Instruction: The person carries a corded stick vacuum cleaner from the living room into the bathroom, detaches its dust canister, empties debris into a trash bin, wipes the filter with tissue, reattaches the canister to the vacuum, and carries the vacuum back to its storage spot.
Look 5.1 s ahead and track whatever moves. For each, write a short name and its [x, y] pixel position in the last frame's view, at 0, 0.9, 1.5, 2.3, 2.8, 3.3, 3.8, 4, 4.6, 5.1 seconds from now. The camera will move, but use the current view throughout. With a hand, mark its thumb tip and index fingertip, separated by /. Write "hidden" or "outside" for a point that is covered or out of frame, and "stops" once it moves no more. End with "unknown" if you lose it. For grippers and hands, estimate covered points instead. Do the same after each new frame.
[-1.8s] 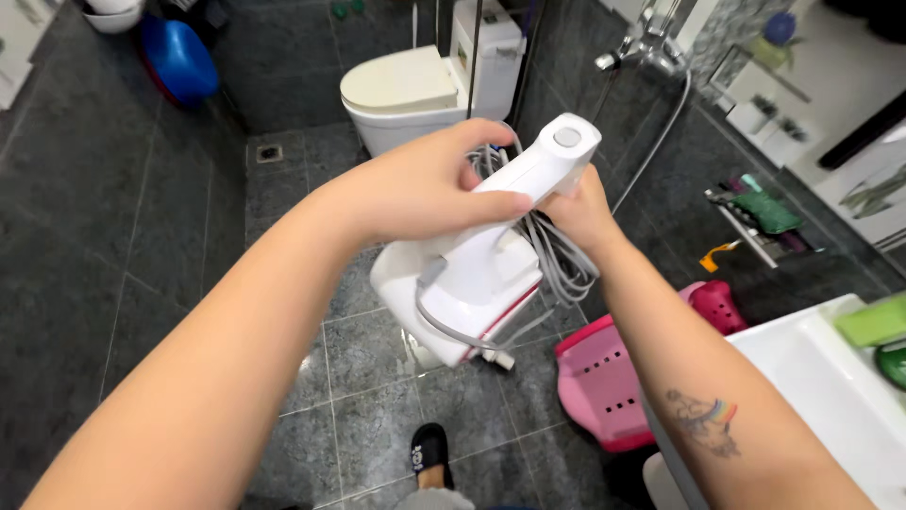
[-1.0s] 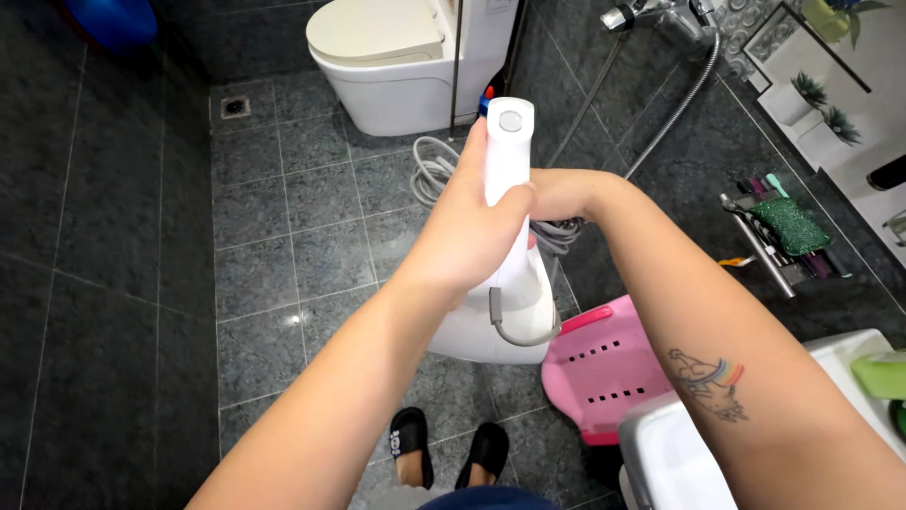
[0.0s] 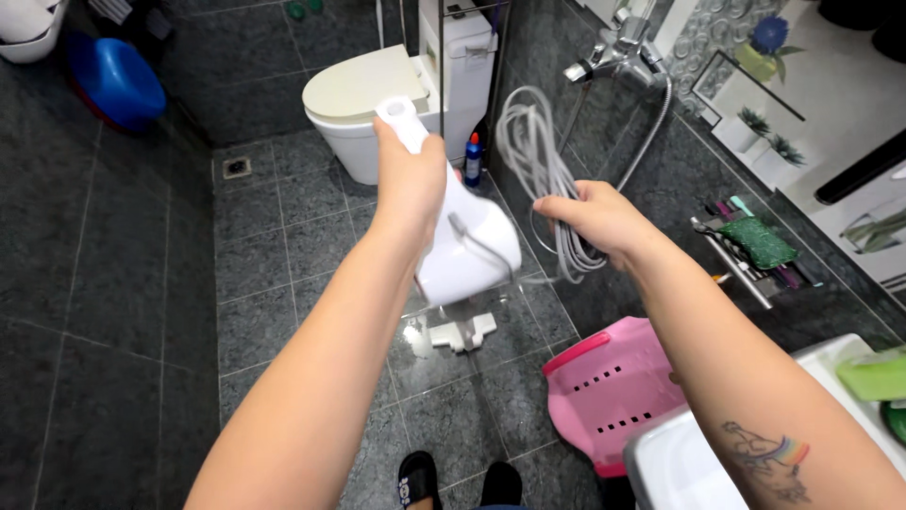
white and red stick vacuum cleaner: [464, 241] [549, 230] [600, 291] [597, 318] [704, 381] [705, 405] [682, 393] [675, 373] [613, 226] [571, 217]
coiled gray power cord: [549, 187] [713, 304] outside [759, 448] stops
left hand: [436, 138]/[399, 101] [558, 142]/[486, 118] [632, 227]/[542, 187] [627, 281]/[571, 260] [725, 354]/[659, 305] [667, 372]/[666, 306] [647, 339]/[647, 304] [636, 329]/[634, 295] [542, 214]/[516, 197] [500, 211]/[474, 195]
right hand: [540, 204]/[545, 214] [710, 307]/[694, 312] [761, 499]/[746, 502] [654, 390]/[697, 338] [748, 409]/[774, 370] [770, 452]/[789, 405] [735, 429]/[754, 393] [732, 399]/[754, 357] [684, 237]/[763, 196] [631, 249]/[672, 218]

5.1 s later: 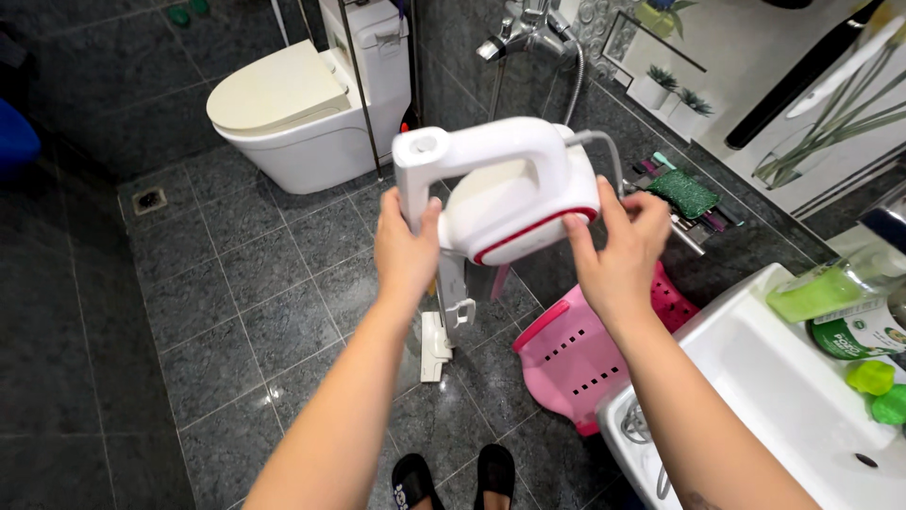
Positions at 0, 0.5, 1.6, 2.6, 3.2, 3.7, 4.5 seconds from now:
white and red stick vacuum cleaner: [507, 198] [494, 200] [487, 202] [504, 196] [498, 203] stops
left hand: [435, 204]/[406, 191] [413, 194]/[402, 190] [404, 194]/[392, 191] [412, 195]/[401, 185] [404, 199]/[395, 193] stops
right hand: [570, 221]/[603, 183] [552, 251]/[576, 215] [480, 261]/[457, 268] [480, 255]/[467, 266] [478, 260]/[463, 268] [488, 272]/[468, 282] [491, 264]/[469, 271]

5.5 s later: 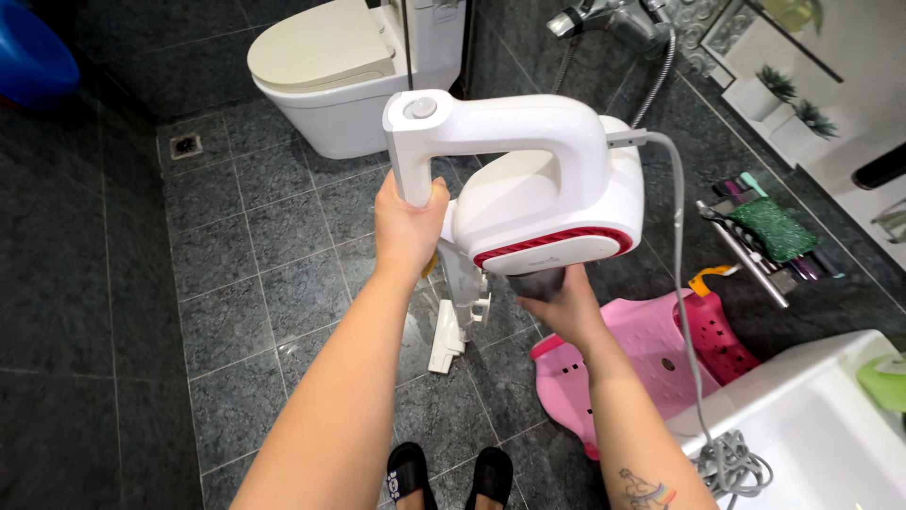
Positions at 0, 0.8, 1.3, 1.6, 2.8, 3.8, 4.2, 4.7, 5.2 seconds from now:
white and red stick vacuum cleaner: [535, 198] [656, 294] [744, 386] [780, 475] [739, 509] outside stops
translucent gray dust canister: [538, 283] [606, 404] outside outside outside outside [424, 334] [400, 418] [436, 440]
white mesh filter with gray rim: hidden [610, 393] outside outside outside outside [427, 295] [413, 403] [454, 426]
left hand: [439, 183]/[426, 179] [569, 244]/[562, 222] [659, 305]/[647, 284] [694, 378]/[680, 358] [682, 407]/[683, 343] [709, 354]/[697, 186] [451, 397]/[370, 287] [416, 471]/[367, 388] [444, 498]/[417, 400]
right hand: [519, 300]/[552, 240] [573, 428]/[637, 383] outside outside outside [805, 300]/outside [400, 412]/[438, 285] [418, 431]/[420, 414] [467, 450]/[458, 429]

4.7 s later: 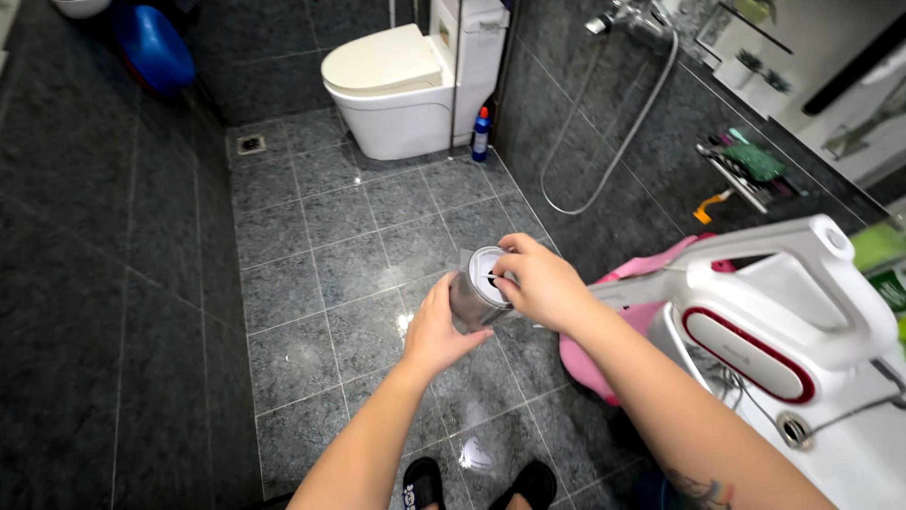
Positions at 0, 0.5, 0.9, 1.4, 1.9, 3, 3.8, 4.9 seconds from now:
translucent gray dust canister: [477, 295] [501, 318] [550, 352] [536, 377] [550, 396] outside outside outside
white mesh filter with gray rim: [491, 275] [519, 299] [574, 340] [573, 371] [594, 384] outside outside outside
left hand: [488, 335]/[453, 272] [508, 360]/[486, 289] [539, 391]/[540, 320] [516, 414]/[524, 344] [529, 441]/[529, 363] outside outside/[645, 483] outside
right hand: [499, 285]/[500, 275] [532, 308]/[524, 295] [593, 355]/[586, 330] [594, 378]/[594, 365] [619, 384]/[616, 370] outside outside outside

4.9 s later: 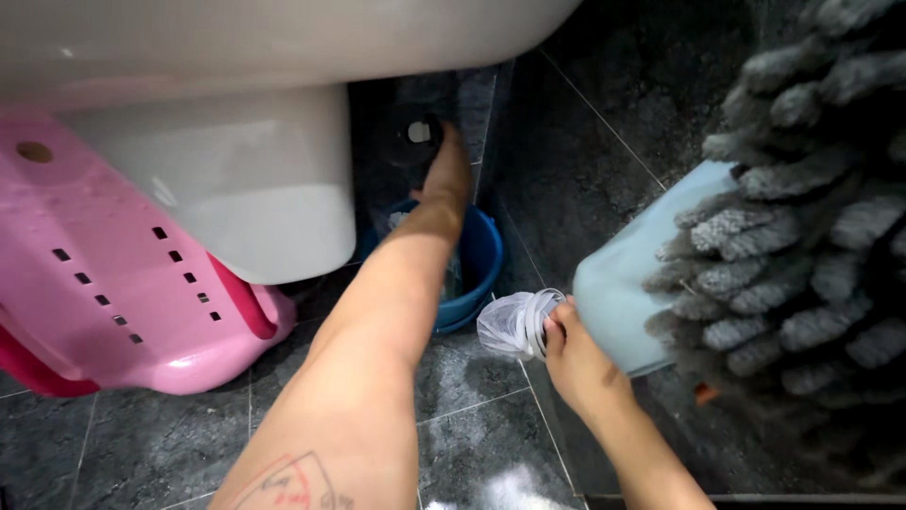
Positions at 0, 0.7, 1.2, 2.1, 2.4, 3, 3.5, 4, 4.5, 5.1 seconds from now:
translucent gray dust canister: [418, 149] [437, 194] [360, 366] [371, 416] [371, 416] [318, 348] [301, 361] [325, 363] [154, 463] hidden
white mesh filter with gray rim: [521, 323] [526, 291] [443, 182] [432, 186] [435, 183] [455, 179] [441, 211] [408, 275] [299, 304] hidden
left hand: [409, 191]/[429, 174] [466, 234]/[424, 171] [390, 413]/[319, 373] [392, 438]/[325, 416] [394, 454]/[323, 422] [357, 388]/[277, 348] [342, 404]/[257, 355] [343, 424]/[258, 366] outside unknown
right hand: [549, 321]/[557, 320] [552, 285]/[555, 286] [460, 175]/[462, 164] [433, 188]/[440, 176] [435, 185]/[440, 170] [479, 178]/[483, 183] [466, 216]/[448, 218] [447, 272]/[430, 278] [386, 237]/[348, 259] unknown

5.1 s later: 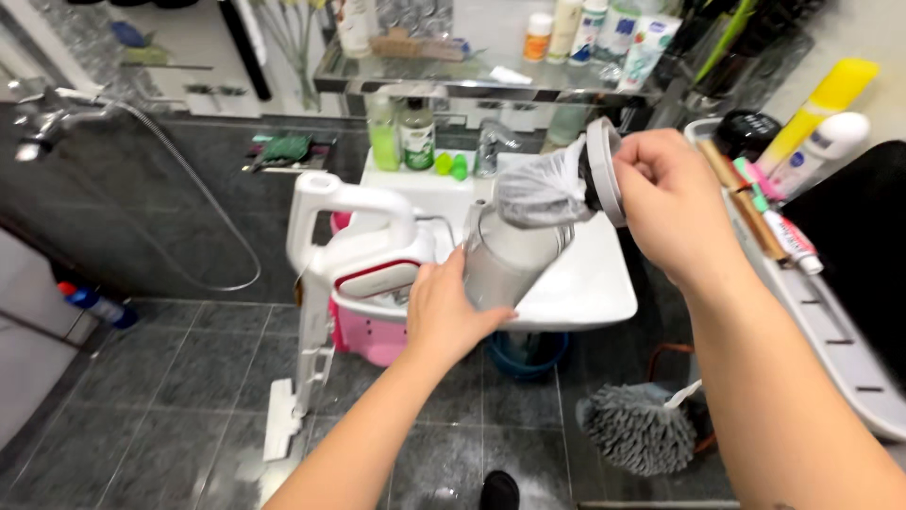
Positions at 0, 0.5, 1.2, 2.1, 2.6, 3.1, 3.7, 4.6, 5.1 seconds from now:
white mesh filter with gray rim: [559, 184] [541, 195] [524, 228] [524, 195] [526, 183] [505, 213] [374, 124] outside outside
left hand: [511, 317]/[465, 242] [527, 296]/[483, 259] [519, 304]/[480, 276] [538, 221]/[519, 141] [531, 225]/[518, 154] [514, 194]/[481, 198] [385, 98]/[330, 104] outside outside
right hand: [615, 168]/[617, 174] [568, 180]/[574, 183] [544, 216]/[550, 223] [530, 196]/[537, 196] [527, 194]/[524, 186] [531, 221]/[534, 219] [398, 109]/[402, 107] outside outside

